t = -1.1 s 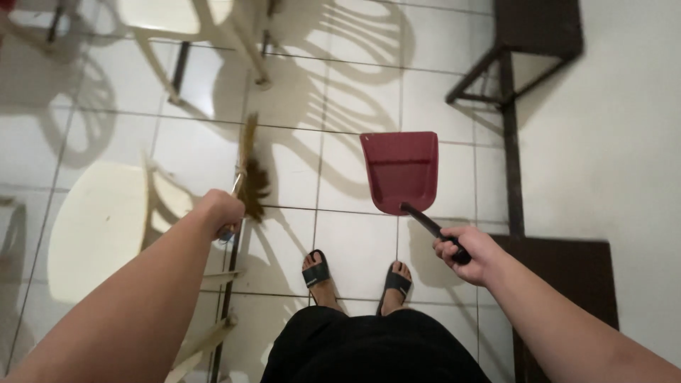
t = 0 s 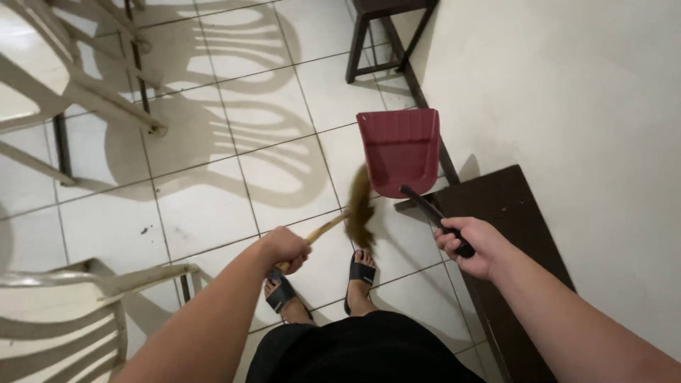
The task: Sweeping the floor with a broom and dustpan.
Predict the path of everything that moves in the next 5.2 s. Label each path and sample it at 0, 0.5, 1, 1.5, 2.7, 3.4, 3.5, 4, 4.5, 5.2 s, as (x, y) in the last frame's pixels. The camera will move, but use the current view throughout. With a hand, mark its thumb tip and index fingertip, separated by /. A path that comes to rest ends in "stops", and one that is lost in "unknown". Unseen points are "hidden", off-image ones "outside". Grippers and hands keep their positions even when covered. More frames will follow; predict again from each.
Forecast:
soft straw broom with wooden handle: (343, 216) (168, 249) (98, 225) (267, 164) (218, 122) (23, 172) (4, 172) outside (68, 168) (438, 301)
red dustpan with black handle: (401, 160) (312, 164) (229, 150) (295, 84) (319, 71) (120, 79) (106, 82) (85, 91) (112, 121) (131, 184)
left hand: (309, 250)/(305, 256) (165, 300)/(164, 305) (139, 288)/(140, 294) (257, 202)/(259, 207) (208, 166)/(210, 169) (43, 202)/(42, 201) (32, 201)/(30, 200) (13, 200)/(18, 203) (141, 214)/(143, 231) (461, 278)/(475, 270)
right hand: (445, 222)/(442, 230) (368, 206)/(367, 213) (304, 184)/(305, 192) (346, 122)/(345, 128) (367, 93)/(366, 101) (194, 69)/(200, 75) (180, 64)/(186, 70) (132, 39)/(138, 39) (122, 64)/(127, 61) (119, 118)/(127, 115)

